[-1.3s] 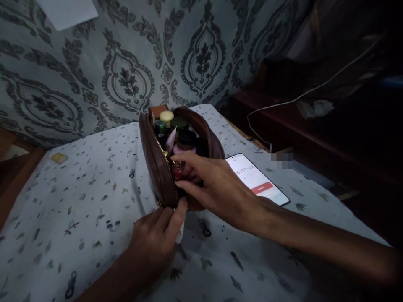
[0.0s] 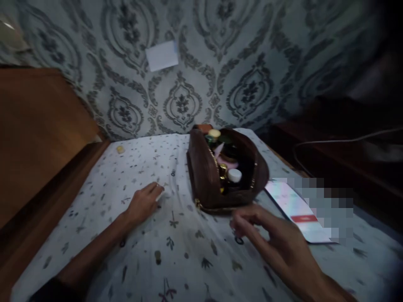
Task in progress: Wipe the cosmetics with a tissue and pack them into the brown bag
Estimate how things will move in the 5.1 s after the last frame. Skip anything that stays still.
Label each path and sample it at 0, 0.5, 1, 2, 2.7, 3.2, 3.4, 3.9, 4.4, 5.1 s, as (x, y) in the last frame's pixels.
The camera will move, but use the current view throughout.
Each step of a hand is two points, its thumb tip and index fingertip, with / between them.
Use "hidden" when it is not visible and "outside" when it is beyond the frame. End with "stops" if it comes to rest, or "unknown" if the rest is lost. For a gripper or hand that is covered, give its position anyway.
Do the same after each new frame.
white tissue: hidden hidden hidden hidden (161, 223) (175, 218) (173, 221) (163, 218) (163, 221) (174, 221)
small jar with yellow lid: (120, 149) (120, 149) (119, 150) hidden (169, 226) (178, 221) (182, 219) (174, 213) stops
left hand: (150, 197)/(161, 193) (115, 151)/(113, 147) (122, 149)/(119, 148) (184, 206)/(175, 212) (172, 201)/(170, 199) (181, 209)/(179, 200) (178, 206)/(178, 208) (172, 199)/(169, 204) (172, 200)/(169, 207) (181, 216)/(179, 209)
right hand: (232, 215)/(233, 225) (164, 232)/(165, 241) (166, 233)/(166, 235) (170, 232)/(177, 223) (157, 252)/(165, 221) (173, 223)/(171, 208) (169, 227)/(169, 212) (166, 227)/(170, 206) (167, 227)/(172, 210) (175, 222)/(172, 209)

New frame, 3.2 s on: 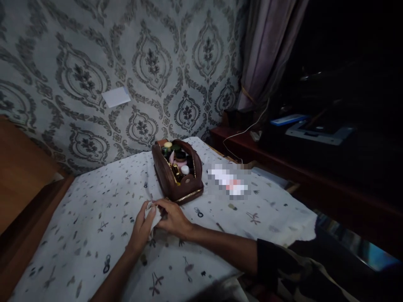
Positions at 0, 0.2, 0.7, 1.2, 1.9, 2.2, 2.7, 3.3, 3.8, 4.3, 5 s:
white tissue: (153, 216) (151, 219) (143, 220) (143, 221) (152, 218) (148, 218) (144, 213) stops
small jar with yellow lid: (157, 219) (160, 217) (151, 213) stops
left hand: (155, 205)/(154, 202) (152, 204)/(154, 208) (147, 201)/(147, 207) (146, 201)/(147, 209) (156, 211)/(155, 208) (149, 204)/(150, 213) (147, 202)/(148, 206) (146, 203)/(150, 204) (148, 204)/(150, 205) (152, 205)/(153, 209) (149, 204)/(149, 210)

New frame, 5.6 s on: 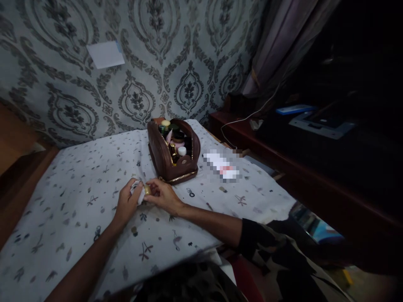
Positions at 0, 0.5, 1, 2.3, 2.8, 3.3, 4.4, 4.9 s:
small jar with yellow lid: (147, 190) (143, 191) hidden (181, 135) (178, 140) stops
left hand: (143, 182)/(142, 190) (132, 176)/(135, 180) (152, 189)/(150, 184) (152, 182)/(153, 190) (154, 183)/(154, 190) (154, 183)/(155, 192) (122, 185)/(114, 175) (140, 130)/(141, 129)
right hand: (143, 199)/(144, 186) (140, 199)/(145, 187) (148, 200)/(143, 191) (178, 141)/(176, 129) (177, 145)/(172, 137) (177, 147)/(170, 140) (197, 131)/(194, 129) (180, 113)/(178, 120)

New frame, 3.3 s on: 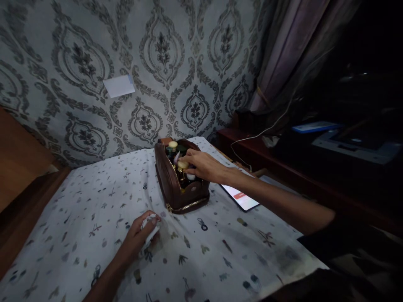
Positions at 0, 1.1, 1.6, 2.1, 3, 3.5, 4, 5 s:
left hand: (159, 215)/(160, 224) (125, 212)/(118, 199) (146, 154)/(147, 151) (161, 139)/(164, 145) (164, 135)/(163, 137) (164, 136)/(163, 139) (167, 138)/(163, 136) (167, 134)/(165, 131)
right hand: (184, 171)/(177, 163) (205, 154)/(202, 153) (186, 135)/(184, 142) (167, 135)/(173, 141) (167, 138)/(169, 137) (166, 134)/(167, 132) (167, 136)/(171, 133) (173, 131)/(175, 128)

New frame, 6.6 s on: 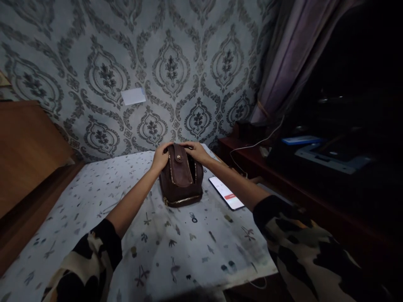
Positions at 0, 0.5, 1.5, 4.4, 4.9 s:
left hand: (172, 150)/(175, 144) (172, 168)/(177, 152) (173, 166)/(177, 155) (166, 143)/(165, 143) (167, 143)/(165, 143)
right hand: (181, 149)/(178, 146) (188, 158)/(184, 151) (179, 181)/(182, 165) (177, 181)/(181, 167) (177, 181)/(180, 168)

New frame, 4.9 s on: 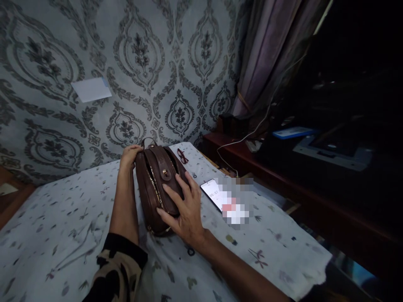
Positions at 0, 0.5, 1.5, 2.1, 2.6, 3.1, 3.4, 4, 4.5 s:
left hand: (144, 149)/(142, 149) (158, 149)/(154, 150) (160, 145)/(155, 145) (157, 142)/(154, 142) (158, 139)/(155, 140) (160, 142)/(156, 143) (150, 149)/(145, 150) (141, 148)/(140, 152) (140, 146)/(141, 150)

